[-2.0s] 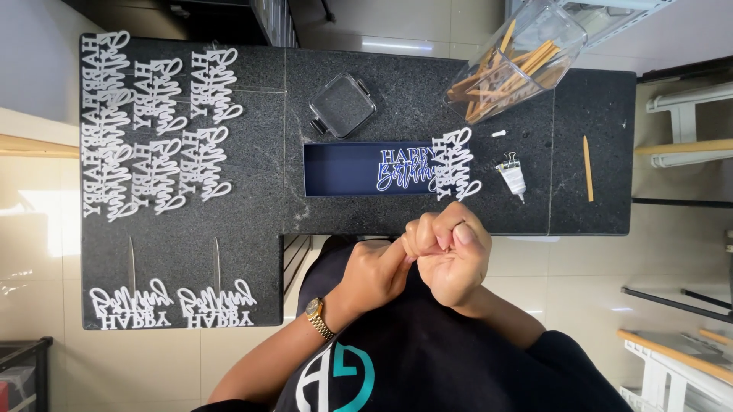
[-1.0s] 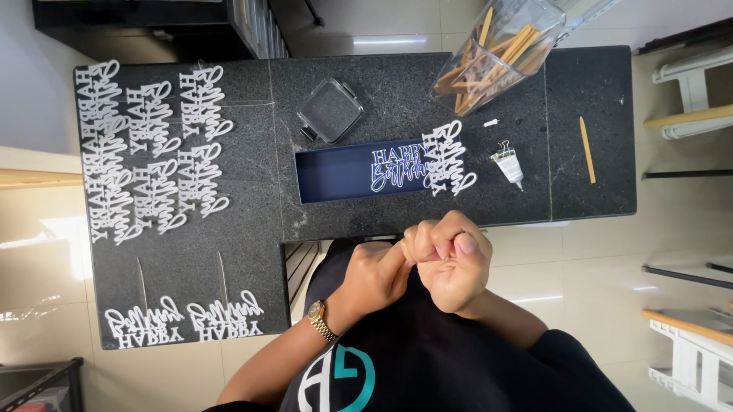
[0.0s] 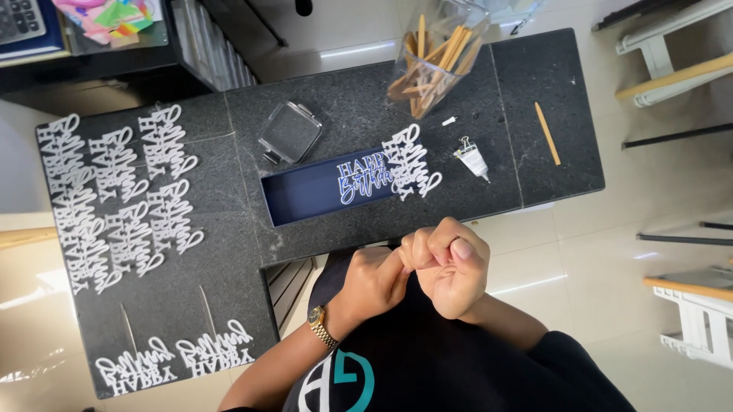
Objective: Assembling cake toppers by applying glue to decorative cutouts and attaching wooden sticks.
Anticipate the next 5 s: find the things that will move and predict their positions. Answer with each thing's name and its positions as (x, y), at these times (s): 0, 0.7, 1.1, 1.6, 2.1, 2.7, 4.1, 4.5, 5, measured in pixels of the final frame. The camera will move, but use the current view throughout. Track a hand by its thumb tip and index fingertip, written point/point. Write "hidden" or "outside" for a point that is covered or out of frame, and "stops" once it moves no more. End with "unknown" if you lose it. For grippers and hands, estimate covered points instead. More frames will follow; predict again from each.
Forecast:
clear acrylic topper stick: hidden (451, 215) (454, 198) (444, 163) (405, 138) (337, 132) hidden hidden hidden
brown backing paper strip: hidden (453, 212) (456, 195) (453, 168) (422, 172) hidden (491, 213) stops
brown backing paper strip: hidden hidden hidden hidden (405, 122) (334, 129) hidden hidden hidden
left hand: (408, 262)/(403, 274) (435, 237)/(441, 244) (444, 222)/(450, 224) (433, 191)/(446, 202) (399, 170)/(421, 170) (348, 149)/(370, 159) (456, 200)/(447, 237) stops
right hand: (459, 239)/(447, 266) (454, 212)/(469, 169) (473, 161)/(471, 167) (463, 178)/(464, 185) (464, 192)/(462, 203) (464, 280)/(470, 289) (483, 159)/(464, 180) (481, 167)/(463, 182) (486, 165)/(465, 188)

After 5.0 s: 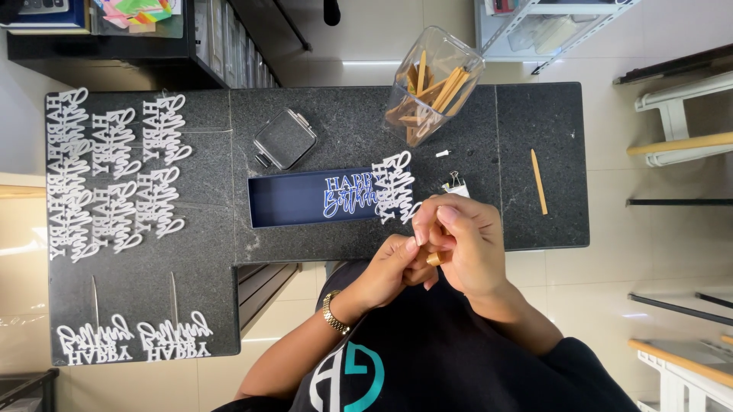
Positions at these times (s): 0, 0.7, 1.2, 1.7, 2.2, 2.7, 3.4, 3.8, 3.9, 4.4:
clear acrylic topper stick: hidden hidden hidden (420, 225) (401, 217) (332, 199) (278, 146) (360, 168) (391, 174) (477, 196)
brown backing paper strip: (434, 259) (434, 258) (432, 256) hidden hidden hidden (382, 332) hidden hidden hidden
brown backing paper strip: hidden hidden hidden (422, 220) (405, 208) (356, 239) (382, 332) hidden hidden hidden
left hand: (417, 240)/(404, 273) (421, 245)/(408, 279) (418, 243)/(407, 277) (414, 232)/(405, 270) (393, 217)/(399, 256) (327, 193)/(357, 224) (274, 157)/(301, 186) (355, 173)/(372, 201) (388, 179)/(405, 207) (475, 204)/(489, 233)
right hand: (440, 210)/(418, 228) (443, 218)/(426, 234) (438, 219)/(424, 232) (435, 198)/(444, 190) (421, 206)/(417, 209) (371, 263)/(375, 272) (385, 287)/(381, 291) (421, 294)/(432, 302) (452, 276)/(452, 286) (590, 234)/(595, 240)

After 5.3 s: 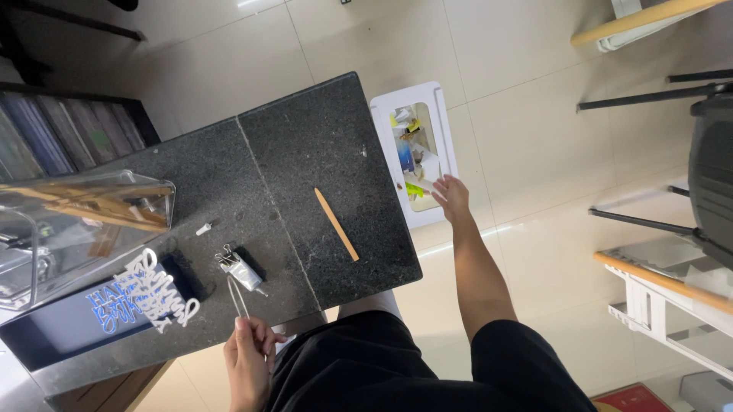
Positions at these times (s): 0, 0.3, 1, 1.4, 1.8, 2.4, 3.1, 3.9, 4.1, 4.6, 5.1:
clear acrylic topper stick: (240, 309) (249, 307) (221, 323) (205, 332) (115, 372) outside outside outside outside outside outside
white Happy Birthday cutout: (155, 291) (155, 291) (155, 291) (154, 293) (98, 319) outside outside outside outside outside outside
left hand: (236, 319)/(265, 341) (252, 319)/(260, 345) (132, 346)/(147, 334) (158, 296)/(151, 280) (99, 315)/(110, 307) outside outside outside outside outside outside
right hand: (446, 178)/(444, 176) (462, 207)/(457, 202) (206, 376)/(191, 354) (217, 343)/(206, 333) (135, 379)/(111, 374) outside outside outside outside outside outside

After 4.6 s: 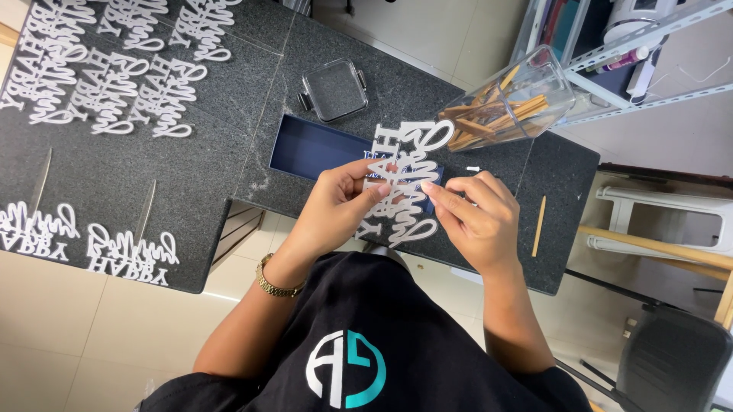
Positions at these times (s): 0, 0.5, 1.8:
clear acrylic topper stick: (435, 189) (436, 191) (435, 207)
left hand: (391, 187)/(399, 166) (388, 186)/(397, 166) (396, 202)/(392, 181)
right hand: (436, 190)/(423, 185) (436, 188)/(422, 185) (439, 200)/(422, 200)

